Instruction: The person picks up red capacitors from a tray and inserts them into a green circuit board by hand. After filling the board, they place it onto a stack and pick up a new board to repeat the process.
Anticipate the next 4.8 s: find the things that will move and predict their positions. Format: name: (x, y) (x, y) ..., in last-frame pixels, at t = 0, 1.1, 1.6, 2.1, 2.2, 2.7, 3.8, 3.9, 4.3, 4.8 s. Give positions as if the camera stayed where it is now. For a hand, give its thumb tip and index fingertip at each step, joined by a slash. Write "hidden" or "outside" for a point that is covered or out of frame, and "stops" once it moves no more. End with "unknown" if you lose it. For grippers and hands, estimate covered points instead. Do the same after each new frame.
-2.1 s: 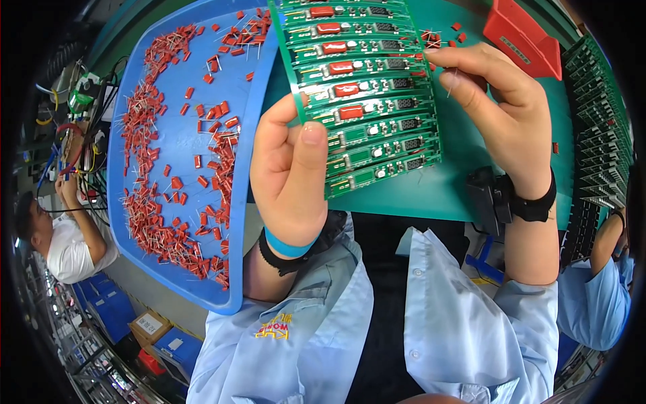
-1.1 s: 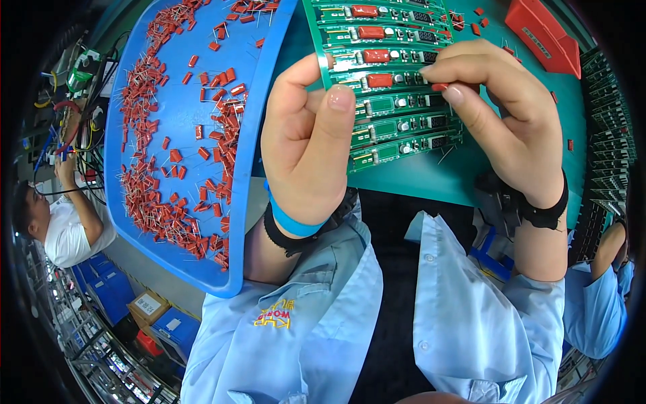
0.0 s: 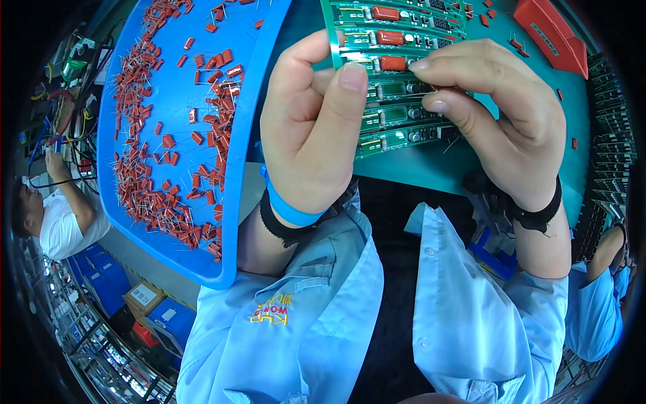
green circuit board with red capacitors: (398, 28) (394, 44) (389, 46) (396, 50) (396, 50) (399, 55) (440, 26) (446, 25) outside outside
red capacitor: (438, 88) hidden hidden hidden hidden (412, 109) (426, 87) (433, 85) (424, 54) (413, 38)
left hand: (353, 70)/(350, 26) (360, 80)/(358, 43) (354, 84)/(343, 49) (357, 88)/(354, 53) (359, 87)/(356, 53) (352, 86)/(353, 47) (381, 58)/(392, 19) (385, 55)/(393, 16) (371, 24)/outside (367, 26)/outside
right hand: (437, 101)/(423, 73) (416, 116)/(404, 100) (407, 123)/(403, 106) (401, 127)/(400, 112) (402, 126)/(402, 111) (407, 130)/(409, 106) (469, 119)/(453, 93) (473, 115)/(457, 93) (528, 120)/(528, 91) (506, 107)/(508, 84)

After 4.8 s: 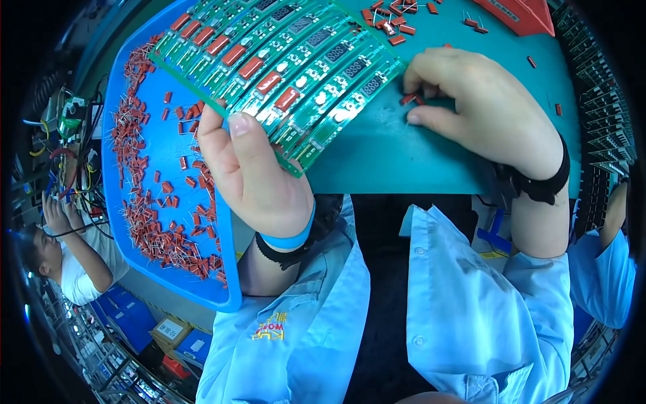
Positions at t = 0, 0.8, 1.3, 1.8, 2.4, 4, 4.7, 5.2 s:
green circuit board with red capacitors: (278, 53) (368, 18) (347, 15) (311, 61) (298, 83) hidden hidden (294, 94)
red capacitor: (287, 99) (364, 104) (348, 97) (316, 121) (303, 134) hidden hidden (300, 139)
red capacitor: hidden (467, 1) outside (382, 93) (338, 142) hidden hidden (307, 155)
left hand: (235, 119)/(228, 84) (303, 89)/(301, 49) (283, 89)/(294, 48) (258, 118)/(264, 78) (256, 131)/(265, 94) unknown
right hand: (424, 112)/(420, 87) (480, 14)/outside (463, 5)/outside (389, 103)/(365, 76) (347, 150)/(321, 137) (334, 167)/(315, 163) (332, 175)/(312, 162) (350, 147)/(332, 123)

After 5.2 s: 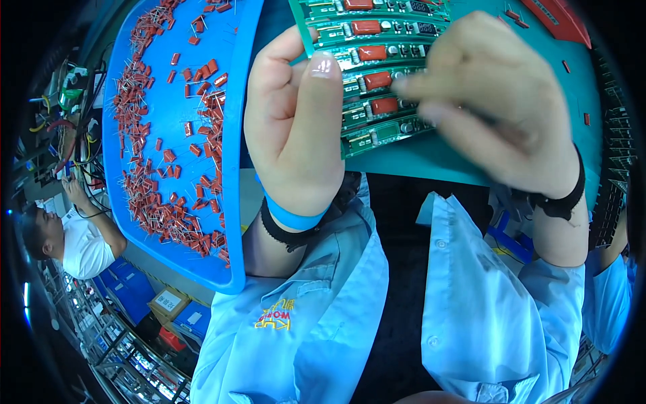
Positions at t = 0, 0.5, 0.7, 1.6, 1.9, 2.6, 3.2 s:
green circuit board with red capacitors: (380, 17) outside outside hidden hidden outside outside
red capacitor: (378, 81) (420, 59) (427, 61) hidden hidden (447, 62) (441, 59)
red capacitor: (385, 105) (428, 88) (435, 91) hidden hidden (454, 95) (448, 91)
red capacitor: hidden (514, 28) (514, 34) (513, 61) (513, 57) (556, 19) (523, 41)
left hand: (319, 68)/(335, 22) (347, 41)/outside (355, 41)/outside unknown
right hand: (443, 108)/(426, 69) (517, 39)/(522, 27) (524, 45)/(532, 38) (534, 36)/(518, 16) (529, 55)/(515, 27) (564, 37)/(560, 27) (541, 29)/(540, 16)

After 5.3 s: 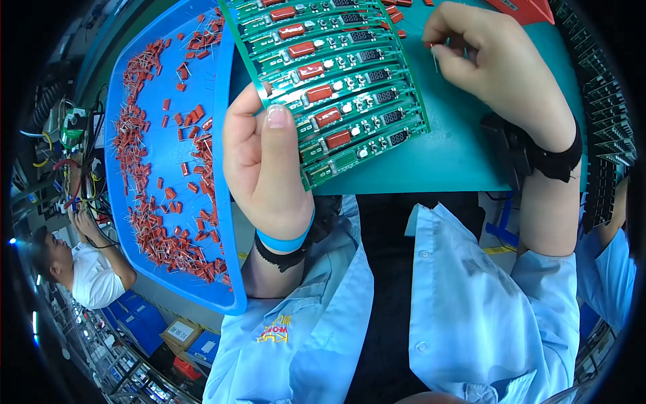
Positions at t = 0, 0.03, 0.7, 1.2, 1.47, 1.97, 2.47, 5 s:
green circuit board with red capacitors: (325, 57) (328, 56) (290, 103) (287, 122) (285, 127) (287, 129) (286, 131) (286, 137)
red capacitor: (328, 117) (329, 117) (299, 151) (296, 161) stops
red capacitor: (338, 139) (339, 140) (309, 171) (305, 180) stops
red capacitor: (431, 43) (433, 43) (342, 168) (326, 197) (324, 199) (320, 201) (318, 201) hidden
left hand: (270, 117)/(277, 73) (272, 116)/(279, 71) (250, 150)/(263, 109) (255, 152)/(267, 120) (253, 157)/(265, 123) (257, 155)/(270, 121) (257, 155)/(269, 123) (255, 160)/(263, 127)
right hand: (444, 60)/(438, 43) (446, 60)/(440, 44) (363, 165)/(336, 159) (346, 192)/(317, 187) (345, 200)/(316, 198) (342, 197)/(316, 193) (341, 199)/(317, 193) (328, 217)/(311, 216)

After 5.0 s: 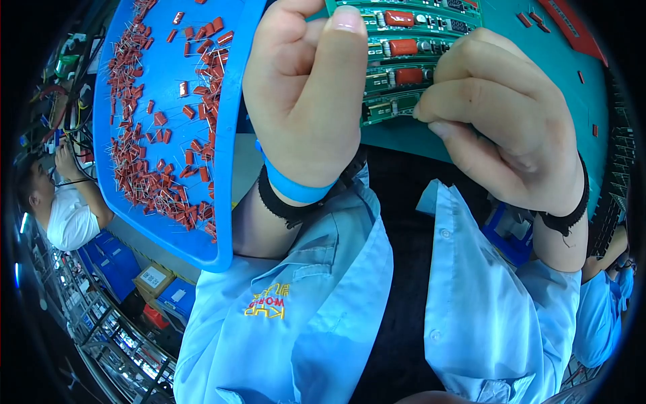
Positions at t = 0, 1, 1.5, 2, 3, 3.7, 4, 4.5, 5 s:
green circuit board with red capacitors: (410, 4) outside outside outside (552, 46) hidden hidden hidden hidden
red capacitor: (403, 46) (416, 26) (450, 7) hidden hidden hidden hidden hidden hidden
red capacitor: (408, 76) (421, 59) (461, 41) (534, 9) hidden hidden hidden hidden hidden
red capacitor: hidden (426, 91) (468, 76) (554, 71) hidden hidden hidden hidden hidden
left hand: (358, 8)/outside outside outside unknown
right hand: (446, 136)/(433, 124) (471, 96)/(454, 57) (507, 72)/(486, 22) unknown

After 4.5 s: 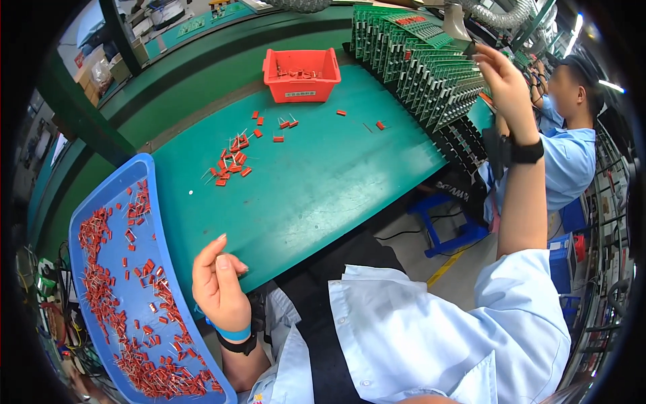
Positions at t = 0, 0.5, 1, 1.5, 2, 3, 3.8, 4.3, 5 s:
green circuit board without red capacitors: (459, 106) (459, 106) (456, 107) (252, 247) (236, 259) (236, 236) (241, 214) (243, 212) (244, 209)
left hand: (223, 257)/(223, 237) (239, 248)/(242, 230) (240, 246)/(239, 229) (212, 278)/(206, 246) (206, 274)/(200, 246) (208, 244)/(201, 218) (215, 219)/(206, 193) unknown
right hand: (478, 68)/(476, 50) (476, 97)/(476, 74) (489, 84)/(481, 76) (265, 199)/(258, 199) (243, 163)/(238, 148) (214, 152)/(214, 150) (221, 155)/(211, 154) (218, 154)/(204, 151) (217, 160)/(210, 151)

